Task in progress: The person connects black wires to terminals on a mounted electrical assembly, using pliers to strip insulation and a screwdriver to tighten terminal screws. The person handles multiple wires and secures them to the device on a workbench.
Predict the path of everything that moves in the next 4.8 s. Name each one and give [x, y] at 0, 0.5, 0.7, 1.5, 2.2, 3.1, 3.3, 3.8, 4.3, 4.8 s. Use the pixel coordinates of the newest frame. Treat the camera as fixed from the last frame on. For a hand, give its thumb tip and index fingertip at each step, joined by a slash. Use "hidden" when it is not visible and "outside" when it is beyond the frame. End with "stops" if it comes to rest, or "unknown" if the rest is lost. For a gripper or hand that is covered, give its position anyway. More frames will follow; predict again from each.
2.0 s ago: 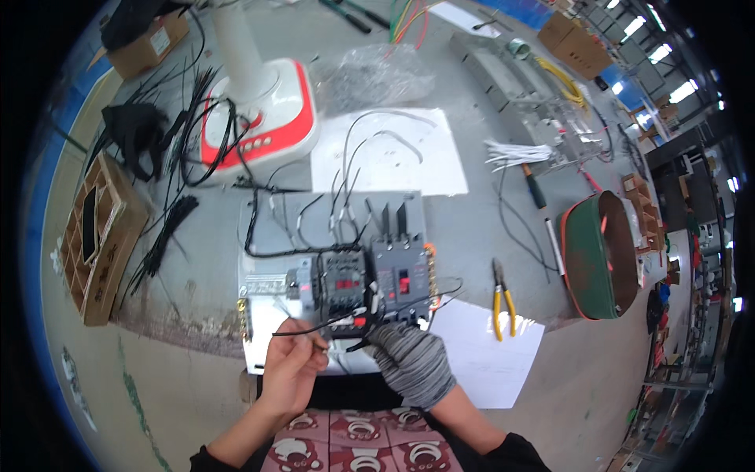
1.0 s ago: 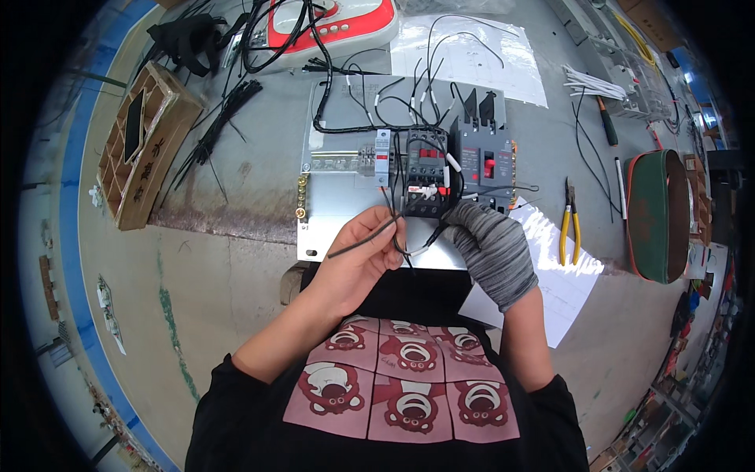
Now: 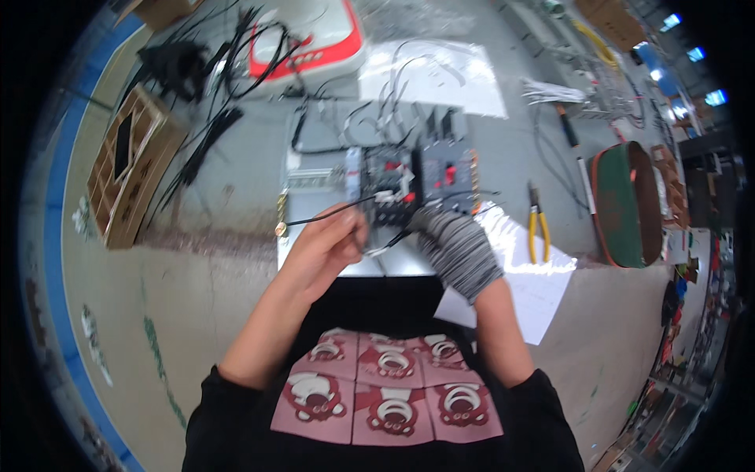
black wire bundle with white sleeves: [400, 237] [400, 245] [402, 243] [398, 222] [412, 206] [408, 213] [410, 219] [412, 211] [404, 216] [410, 212]
left hand: [351, 214]/[357, 222] [369, 223]/[378, 220] [370, 216]/[382, 217] [351, 209]/[359, 207] [394, 215]/[391, 201] [396, 215]/[397, 202] [406, 222]/[409, 208] [383, 203]/[399, 176] [405, 134]/[402, 146] [407, 136]/[405, 148]
right hand: [418, 236]/[414, 225] [417, 236]/[418, 223] [418, 236]/[419, 222] [411, 222]/[418, 214] [418, 214]/[421, 201] [435, 215]/[438, 201] [424, 220]/[430, 202] [425, 259]/[427, 242] [406, 259]/[421, 216] [415, 247]/[419, 213]

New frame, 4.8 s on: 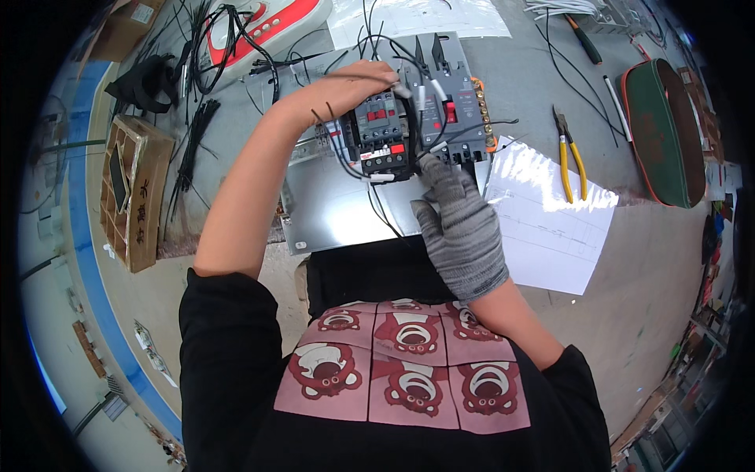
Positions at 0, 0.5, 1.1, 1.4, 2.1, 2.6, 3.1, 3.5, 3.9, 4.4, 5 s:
black wire bundle with white sleeves: [413, 163] [416, 148] [413, 128] [411, 126] [404, 130] [407, 127] [421, 132] [421, 144] [393, 227] [405, 241] [362, 190]
left hand: [392, 77]/[397, 90] [397, 78]/[399, 88] [393, 77]/[390, 84] [392, 79]/[389, 84] [386, 83]/[388, 82] [346, 157]/[372, 114] [400, 82]/[404, 95] [395, 77]/[393, 83] [347, 183]/[360, 180] [413, 194]/[428, 185] [394, 149]/[413, 161]
right hand: [425, 203]/[421, 164] [429, 172]/[424, 145] [424, 159]/[422, 128] [425, 157]/[425, 128] [419, 154]/[417, 128] [424, 154]/[422, 128] [432, 164]/[430, 140] [433, 164]/[435, 145] [419, 223]/[407, 201] [439, 230]/[428, 212] [420, 127]/[406, 109]

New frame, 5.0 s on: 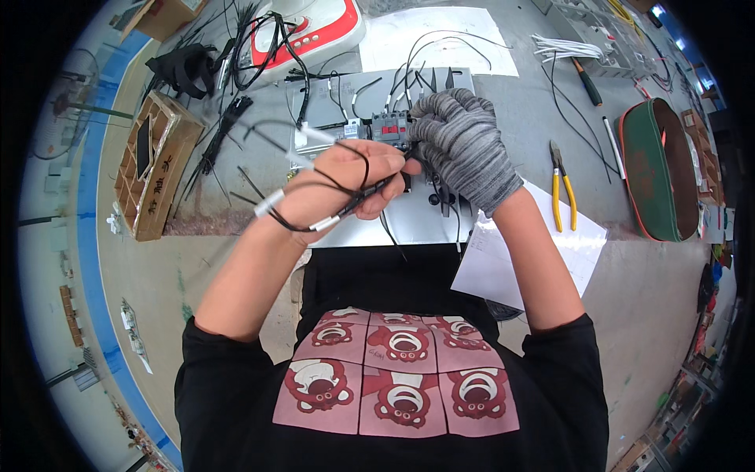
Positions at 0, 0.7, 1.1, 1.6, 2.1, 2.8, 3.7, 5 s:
black wire bundle with white sleeves: [368, 191] [382, 93] [392, 92] [392, 103] [405, 131] [414, 151] [410, 179] [436, 216]
left hand: [400, 154]/[415, 170] [404, 117]/[398, 112] [410, 113]/[407, 113] [410, 120]/[413, 119] [416, 153]/[408, 147] [415, 169]/[409, 159] [403, 191]/[393, 180] [390, 120]/[407, 121]
right hand: [426, 146]/[415, 129] [413, 131]/[416, 119] [416, 133]/[417, 124] [440, 160]/[441, 139] [423, 177]/[429, 162] [454, 174]/[454, 155] [462, 174]/[461, 147] [428, 208]/[434, 198]

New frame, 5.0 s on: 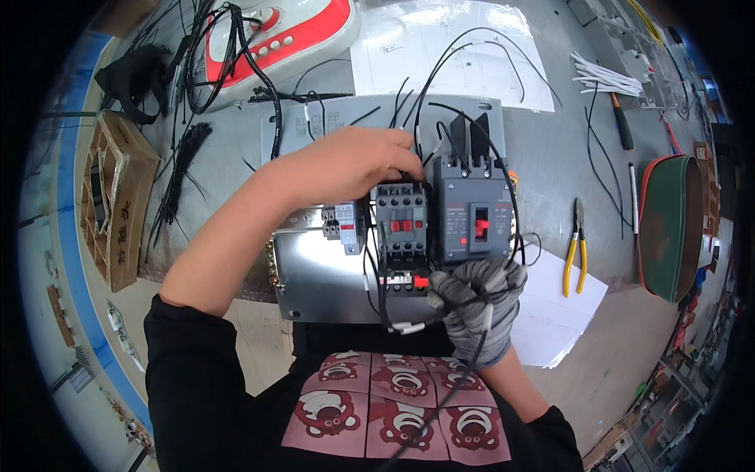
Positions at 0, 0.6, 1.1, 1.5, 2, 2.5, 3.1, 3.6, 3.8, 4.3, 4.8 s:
black wire bundle with white sleeves: [446, 309] [441, 287] [436, 244] [423, 253] [423, 287] [429, 283] [422, 280] [421, 275] [422, 277] [420, 274] [419, 272]
left hand: [395, 173]/[416, 175] [424, 172]/[421, 169] [437, 161]/[415, 162] [329, 242]/[333, 200] [412, 323]/[413, 314] [425, 318]/[423, 305] [425, 318]/[423, 299] [417, 301]/[412, 288] [420, 305]/[416, 291] [417, 301]/[419, 291] [378, 312]/[393, 291]
right hand: [435, 287]/[444, 282] [446, 276]/[452, 270] [440, 271]/[441, 249] [439, 268]/[435, 240] [438, 266]/[436, 243] [436, 261]/[437, 237] [437, 252]/[436, 222] [441, 265]/[435, 248] [439, 266]/[435, 250] [437, 265]/[437, 242] [438, 256]/[430, 239]

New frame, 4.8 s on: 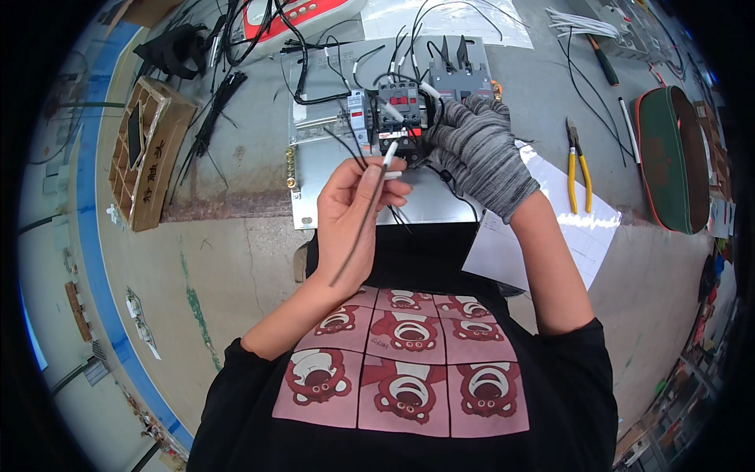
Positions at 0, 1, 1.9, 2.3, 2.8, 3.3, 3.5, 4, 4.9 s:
black wire bundle with white sleeves: [419, 153] [420, 138] [417, 136] [416, 138] [420, 143] [420, 141] [415, 142] [419, 142] [412, 135]
left hand: [379, 169]/[395, 159] [433, 120]/[438, 99] [408, 102]/[411, 96] [407, 116]/[409, 101] [408, 99]/[429, 118] [405, 103]/[426, 111] [383, 89]/[393, 100] [414, 131]/[412, 125] [408, 139]/[411, 119]
right hand: [438, 152]/[430, 139] [429, 152]/[426, 129] [431, 156]/[431, 141] [429, 154]/[431, 138] [434, 152]/[431, 138] [433, 154]/[431, 142] [430, 156]/[431, 142] [429, 157]/[429, 139] [428, 111]/[426, 99]

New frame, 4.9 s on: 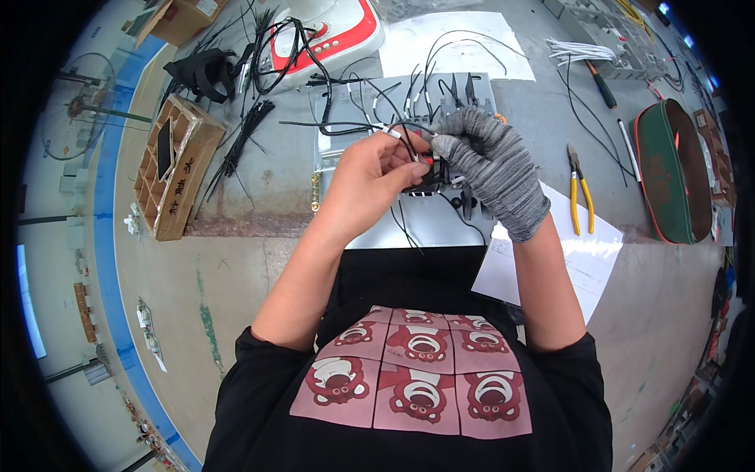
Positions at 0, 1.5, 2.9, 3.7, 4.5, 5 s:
black wire bundle with white sleeves: [425, 165] [429, 176] [432, 174] [422, 171] [429, 189] [432, 179]
left hand: [421, 169]/[423, 151] [411, 160]/[413, 156] [417, 174]/[411, 166] [398, 121]/[376, 100] [406, 204]/[403, 193] [415, 192]/[419, 186]
right hand: [438, 143]/[436, 132] [441, 165]/[440, 158] [437, 162]/[432, 157] [430, 173]/[430, 152] [461, 223]/[456, 210] [445, 185]/[446, 172]

